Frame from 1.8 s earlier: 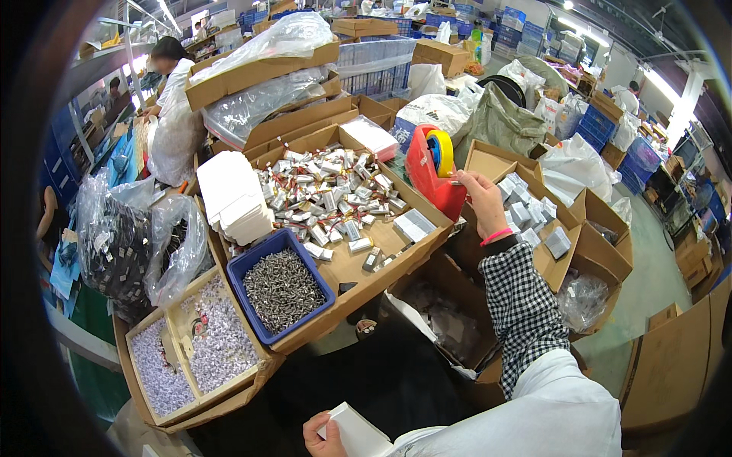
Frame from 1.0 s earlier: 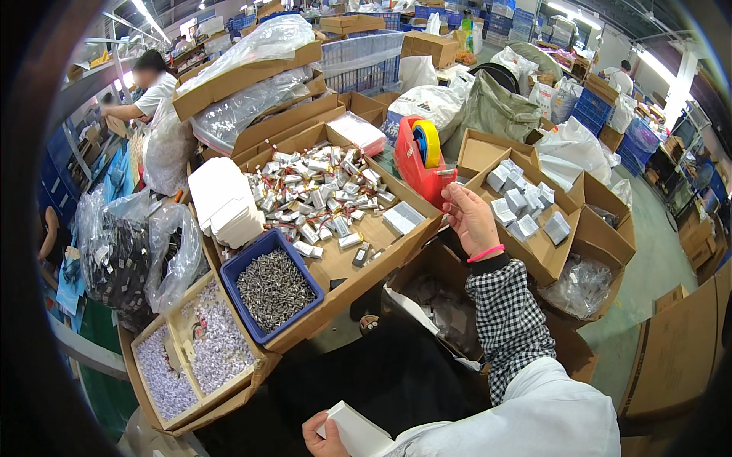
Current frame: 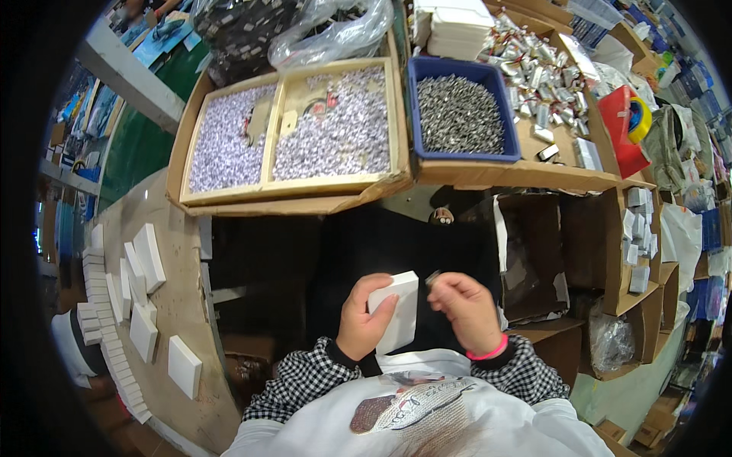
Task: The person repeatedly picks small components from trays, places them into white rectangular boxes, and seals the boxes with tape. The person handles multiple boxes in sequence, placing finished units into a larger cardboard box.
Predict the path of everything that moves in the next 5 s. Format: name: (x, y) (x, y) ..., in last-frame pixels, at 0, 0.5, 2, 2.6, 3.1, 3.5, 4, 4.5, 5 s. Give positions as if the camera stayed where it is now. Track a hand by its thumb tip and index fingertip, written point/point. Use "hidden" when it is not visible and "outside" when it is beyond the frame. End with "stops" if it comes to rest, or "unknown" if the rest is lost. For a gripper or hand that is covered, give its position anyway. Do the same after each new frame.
small white cardboard box: (396, 311) (393, 305) (386, 293) (439, 319) (425, 301) (427, 297) (423, 295) (419, 294) (416, 291)
flat silver-grey packets: (586, 154) (586, 154) (586, 154) (586, 154) (580, 160) (603, 156) (547, 154) (548, 161) (539, 160)
piece of clear tape: (432, 278) (405, 289) hidden hidden hidden hidden hidden hidden hidden
left hand: (392, 301)/(387, 282) (392, 309)/(384, 284) (381, 279)/(370, 247) (421, 338)/(436, 279) (422, 335)/(428, 280) (422, 329)/(430, 279) (418, 325)/(426, 277) (415, 324)/(422, 276) unknown
right hand: (445, 284)/(437, 280) (412, 291)/(413, 269) (405, 307)/(401, 284) (457, 297)/(451, 292) (585, 149)/(582, 147) (606, 151)/(609, 141) (550, 159)/(547, 131) (549, 168)/(547, 149) (541, 168)/(537, 150)

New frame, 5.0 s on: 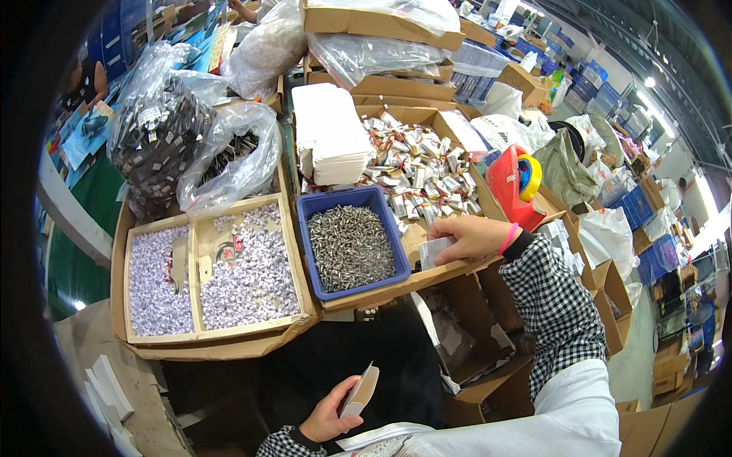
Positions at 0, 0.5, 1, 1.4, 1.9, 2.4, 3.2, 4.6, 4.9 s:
small white cardboard box: (356, 393) (351, 393) (348, 399) (346, 414) (328, 400) (328, 399) (334, 403) (293, 392) (305, 410)
flat silver-grey packets: (436, 252) (446, 220) (359, 383) (335, 406) hidden hidden hidden hidden hidden
small black stick-shaped part: hidden hidden hidden hidden hidden hidden hidden (218, 186) (234, 251)
right hand: (438, 261)/(432, 242) (446, 229)/(441, 210) (381, 379)/(362, 373) (364, 404)/(334, 398) unknown

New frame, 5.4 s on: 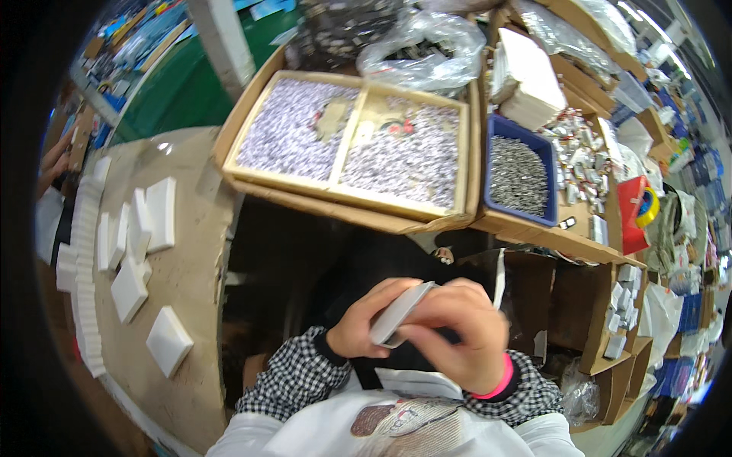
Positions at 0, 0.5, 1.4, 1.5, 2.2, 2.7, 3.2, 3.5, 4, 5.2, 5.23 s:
small white cardboard box: (399, 314) (398, 305) (405, 295) (400, 295) (390, 287) (385, 279) (382, 278) (381, 277) (377, 276) (371, 286) (375, 288)
small black stick-shaped part: (414, 228) (397, 310) (411, 298) (406, 297) (389, 290) (384, 283) (382, 281) (382, 280) (376, 279) hidden hidden
left hand: (398, 361)/(414, 281) (375, 333)/(413, 278) (381, 318)/(429, 268) (375, 318)/(427, 268) (355, 308)/(410, 266) (348, 298)/(407, 260) (346, 295)/(402, 256) stops
right hand: (413, 326)/(417, 314) (514, 203)/(516, 195) (437, 288)/(434, 275) (431, 287)/(428, 275) (409, 143)/(400, 140) (407, 149)/(401, 139) (390, 123)/(387, 116) (342, 118)/(341, 114) (326, 125)/(331, 122) (370, 252)/(368, 239) (375, 257)/(374, 245)

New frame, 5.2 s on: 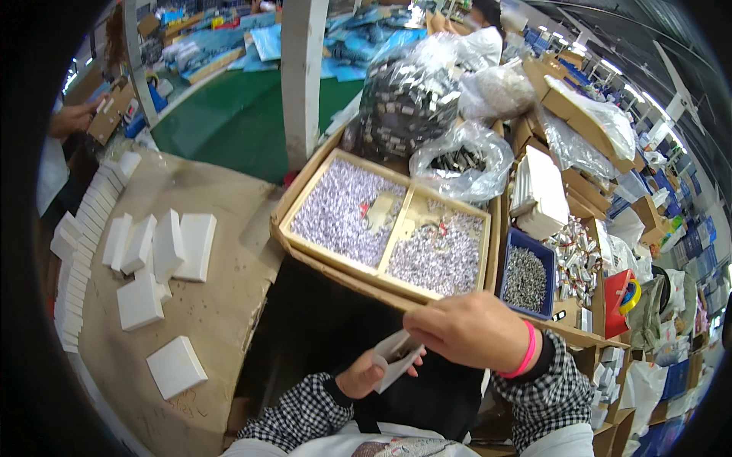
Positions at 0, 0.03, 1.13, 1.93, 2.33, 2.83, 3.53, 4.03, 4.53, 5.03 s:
small white cardboard box: (396, 358) (400, 359) (427, 388) (415, 399) (411, 399) (412, 405) (426, 413) (433, 413) (436, 409) (445, 413)
left hand: (373, 361)/(416, 336) (377, 364)/(420, 339) (406, 371)/(413, 371) (403, 392)/(406, 380) (399, 386)/(403, 380) (402, 391)/(412, 384) (425, 399)/(429, 381) (427, 412)/(439, 387) (437, 431)/(433, 381) (442, 431)/(447, 385)
right hand: (413, 332)/(413, 322) (416, 336)/(417, 326) (443, 400)/(457, 381) (435, 399)/(434, 389) (435, 393)/(435, 383) (437, 398)/(430, 391) (446, 403)/(441, 389) (448, 403)/(445, 391) (450, 399)/(450, 391) (459, 408)/(454, 387)

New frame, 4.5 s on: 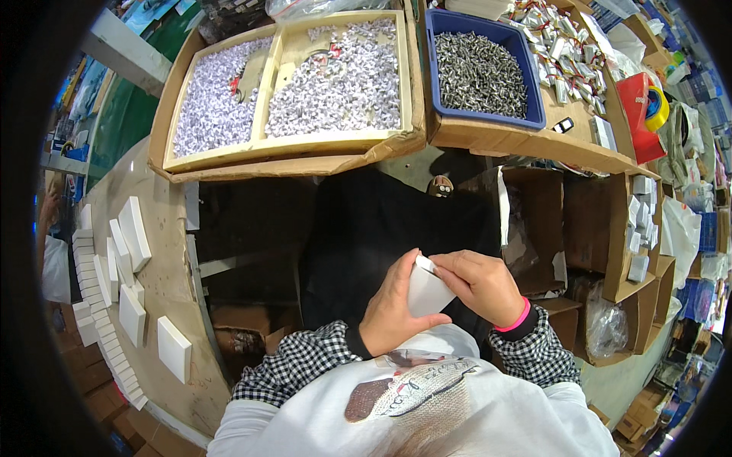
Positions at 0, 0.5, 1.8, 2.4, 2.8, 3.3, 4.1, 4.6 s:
left hand: (442, 316)/(416, 251) (449, 314)/(434, 253) (439, 305)/(415, 241) (438, 312)/(416, 244) (436, 313)/(415, 248) (412, 289)/(410, 261) (411, 288)/(419, 276) (411, 284)/(416, 274)
right hand: (439, 274)/(436, 262) (452, 287)/(438, 256) (435, 289)/(433, 259) (431, 288)/(427, 258) (428, 293)/(426, 263) (437, 282)/(439, 260) (442, 286)/(435, 272) (661, 184)/(654, 176)

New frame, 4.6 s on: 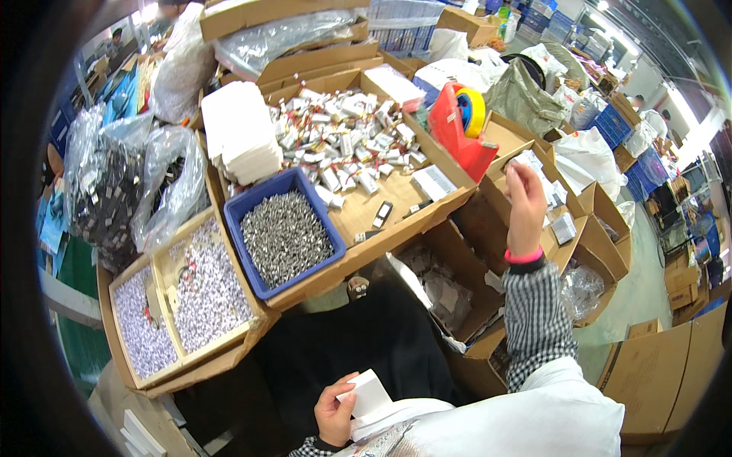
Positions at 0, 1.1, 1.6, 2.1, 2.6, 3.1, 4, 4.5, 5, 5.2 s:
small white cardboard box: (367, 395) (361, 395) (363, 395) (371, 395) (359, 394) (366, 398) (193, 447) hidden hidden hidden
piece of clear tape: hidden (490, 151) (483, 156) (430, 268) (364, 381) hidden hidden hidden hidden hidden
left hand: (354, 395)/(353, 387) (346, 394)/(345, 382) (351, 395)/(348, 384) (368, 397)/(361, 382) (365, 401)/(346, 380) (360, 402)/(357, 386) (190, 456)/(170, 452) (188, 437)/(185, 431) (319, 400)/(319, 392) (306, 401)/(305, 394)
right hand: (511, 176)/(502, 172) (497, 156)/(491, 158) (487, 160)/(480, 160) (404, 340)/(395, 326) (369, 385)/(367, 371) (364, 389)/(364, 372) (342, 377)/(334, 373) (341, 388)/(333, 385) (275, 128)/(292, 125) (270, 117)/(300, 122)

